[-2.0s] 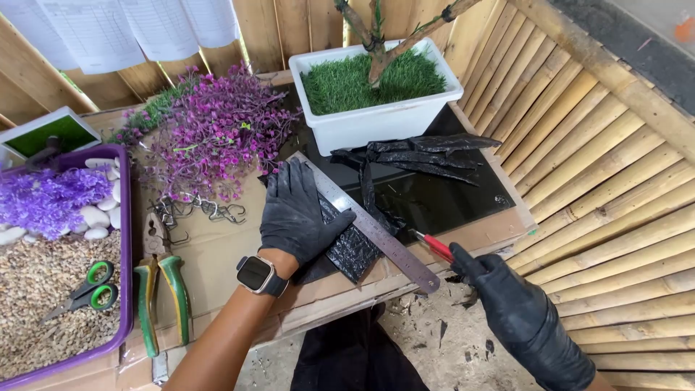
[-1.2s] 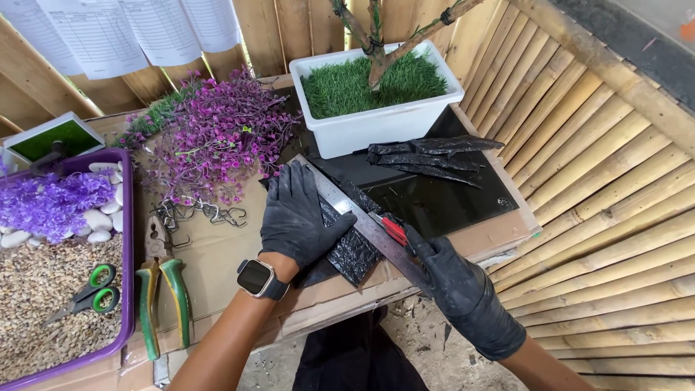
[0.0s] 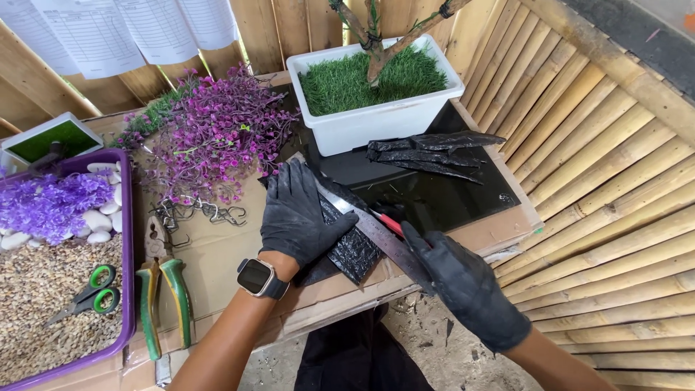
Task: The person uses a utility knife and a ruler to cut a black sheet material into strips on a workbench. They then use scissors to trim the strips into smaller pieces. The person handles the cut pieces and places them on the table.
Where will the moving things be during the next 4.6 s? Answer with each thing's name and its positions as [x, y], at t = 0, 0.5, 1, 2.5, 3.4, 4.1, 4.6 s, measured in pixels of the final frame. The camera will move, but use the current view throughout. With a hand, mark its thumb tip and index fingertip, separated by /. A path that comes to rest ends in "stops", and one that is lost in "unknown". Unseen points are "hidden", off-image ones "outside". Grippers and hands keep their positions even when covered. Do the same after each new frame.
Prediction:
red utility knife: [393, 226] [410, 230] [400, 232] [399, 182] [404, 206] stops
steel ruler: [366, 223] [366, 223] [366, 223] [366, 223] [360, 224] [362, 206] [356, 217]
black plastic strip: [358, 199] [360, 194] [362, 196] [409, 161] [411, 178] stops
left hand: [355, 215]/[303, 162] [355, 215]/[305, 163] [355, 215]/[303, 161] [355, 218]/[311, 166] [330, 199]/[305, 166] [346, 219]/[309, 179] [339, 206]/[302, 168]
right hand: [437, 266]/[411, 226] [447, 249]/[440, 254] [444, 271]/[427, 247] [410, 186]/[404, 168] [400, 258]/[404, 213] [423, 269]/[417, 235] [408, 272]/[400, 238]

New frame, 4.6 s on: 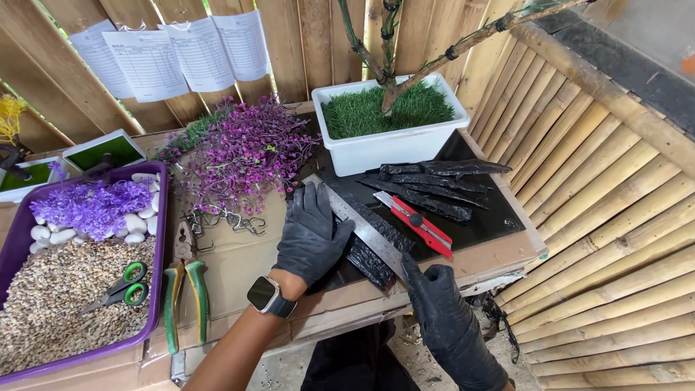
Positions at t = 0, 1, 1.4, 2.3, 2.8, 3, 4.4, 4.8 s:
red utility knife: [416, 223] [410, 218] [409, 211] [331, 187] [359, 216] [382, 237] [330, 182] [336, 190]
left hand: [351, 222]/[320, 185] [365, 229]/[326, 186] [366, 230]/[326, 187] [362, 225]/[326, 186] [363, 227]/[327, 187] stops
right hand: [415, 292]/[409, 258] [414, 240]/[423, 211] [410, 233]/[414, 215] [342, 215]/[338, 183] [371, 241]/[374, 225] [402, 254]/[401, 261] [347, 211]/[335, 179] [354, 221]/[344, 192]

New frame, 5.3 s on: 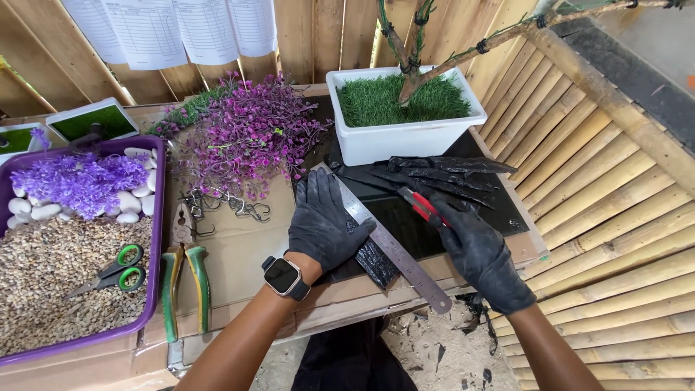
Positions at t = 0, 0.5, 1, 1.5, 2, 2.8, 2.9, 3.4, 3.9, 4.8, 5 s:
red utility knife: [426, 207] [425, 212] [424, 216] [424, 216] [424, 216] [393, 197] [378, 193] [394, 235] [437, 263] [390, 271] [387, 274]
steel ruler: [381, 237] [381, 237] [381, 237] [381, 237] [381, 237] [381, 237] [381, 237] [377, 230] [394, 227] [373, 239] [372, 240]
folded black plastic sheet: [369, 255] [369, 255] [369, 255] [369, 255] [369, 255] [369, 255] [369, 255] [361, 243] [363, 239] [363, 249] [363, 249]
black plastic strip: [370, 179] [376, 163] [339, 155] [426, 162] [438, 182] stops
left hand: [377, 225]/[335, 175] [376, 224]/[337, 175] [373, 229]/[336, 176] [376, 223]/[336, 173] [377, 222]/[337, 173] [371, 222]/[331, 171] [366, 216]/[329, 170] [354, 222]/[322, 186] [352, 219]/[315, 177] [349, 214]/[326, 180] [346, 214]/[323, 181]
right hand: [437, 231]/[431, 206] [342, 179]/[332, 161] [326, 172]/[325, 161] [448, 141]/[443, 131] [472, 158]/[505, 130] [383, 215]/[393, 193] [369, 211]/[376, 182] [379, 266]/[398, 235] [437, 282]/[447, 250] [395, 285]/[393, 246] [394, 289]/[392, 252]

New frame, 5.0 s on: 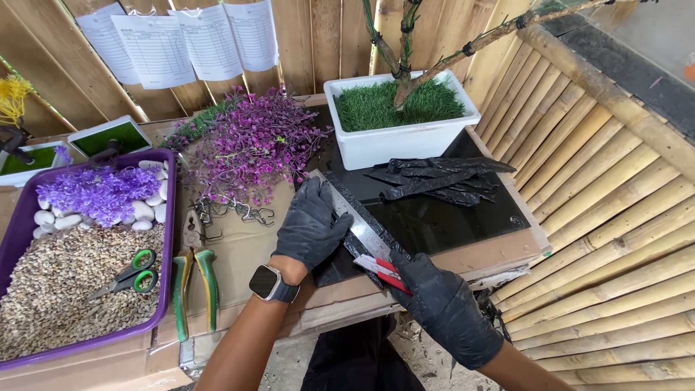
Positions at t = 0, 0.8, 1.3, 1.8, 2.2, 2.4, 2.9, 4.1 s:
red utility knife: [388, 274] [359, 183] [363, 183] [364, 184] [365, 185] [395, 201] [409, 260] [414, 221]
left hand: [348, 217]/[325, 186] [361, 223]/[334, 183] [356, 230]/[339, 188] [360, 235]/[336, 193] [360, 236]/[335, 191] [358, 235]/[333, 193] [355, 234]/[335, 189] [358, 228]/[327, 184]
right hand: [395, 288]/[392, 253] [342, 180]/[358, 185] [344, 195]/[356, 188] [349, 205]/[353, 189] [356, 209]/[349, 192] [378, 238]/[375, 221] [398, 287]/[391, 257] [413, 241]/[405, 215]

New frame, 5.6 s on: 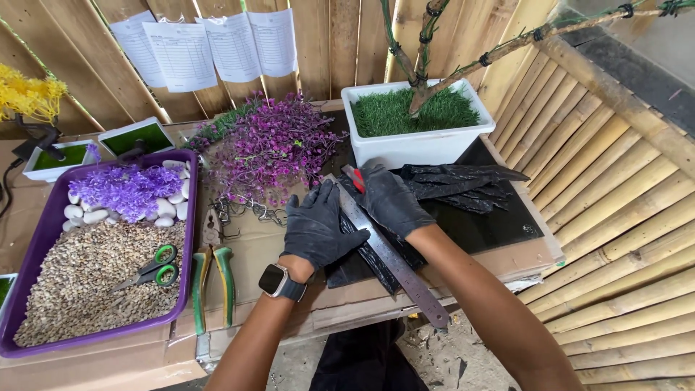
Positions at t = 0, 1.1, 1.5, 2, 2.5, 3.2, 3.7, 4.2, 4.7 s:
red utility knife: [357, 179] [344, 188] [361, 206] [397, 247] [424, 278] [424, 235] [347, 178] [349, 183] [394, 236]
black plastic strip: hidden hidden hidden [378, 219] [378, 219] [378, 219] [393, 224] [408, 230] [423, 235]
right hand: [349, 194]/[355, 176] [349, 200]/[359, 200] [366, 231]/[373, 220] [421, 280]/[416, 265] [463, 312]/[436, 284] [425, 261]/[424, 232] [348, 193]/[357, 189] [355, 195]/[365, 198] [412, 266]/[411, 266]

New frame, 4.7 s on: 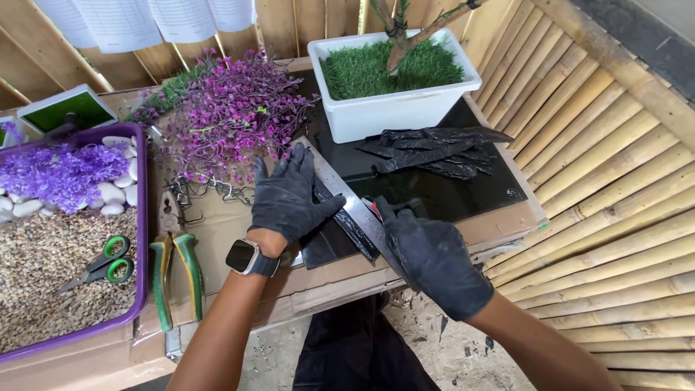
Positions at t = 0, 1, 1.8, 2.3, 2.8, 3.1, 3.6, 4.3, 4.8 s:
red utility knife: [375, 209] [444, 228] [426, 183] [426, 183] [412, 182] [414, 181] [401, 188] [419, 198] [419, 198]
steel ruler: [359, 212] [359, 212] [359, 212] [359, 212] [359, 212] [357, 213] [357, 212] [367, 194] [354, 213]
folded black plastic sheet: [346, 220] [346, 220] [346, 220] [346, 220] [346, 220] [346, 220] [346, 220] [349, 205] [358, 202]
black plastic strip: [406, 206] [427, 261] [419, 241] [430, 144] stops
left hand: [345, 199]/[311, 150] [345, 200]/[309, 150] [344, 198]/[309, 150] [344, 199]/[310, 152] [341, 199]/[308, 149] [336, 203]/[309, 157] [331, 204]/[303, 157] [336, 199]/[305, 159] [329, 192]/[309, 157]
right hand: [395, 240]/[394, 240] [445, 255]/[446, 218] [413, 247]/[410, 233] [449, 128]/[462, 105] [418, 185]/[428, 160] [426, 197]/[433, 165] [411, 213]/[407, 184] [420, 265]/[410, 225] [387, 249]/[397, 261]

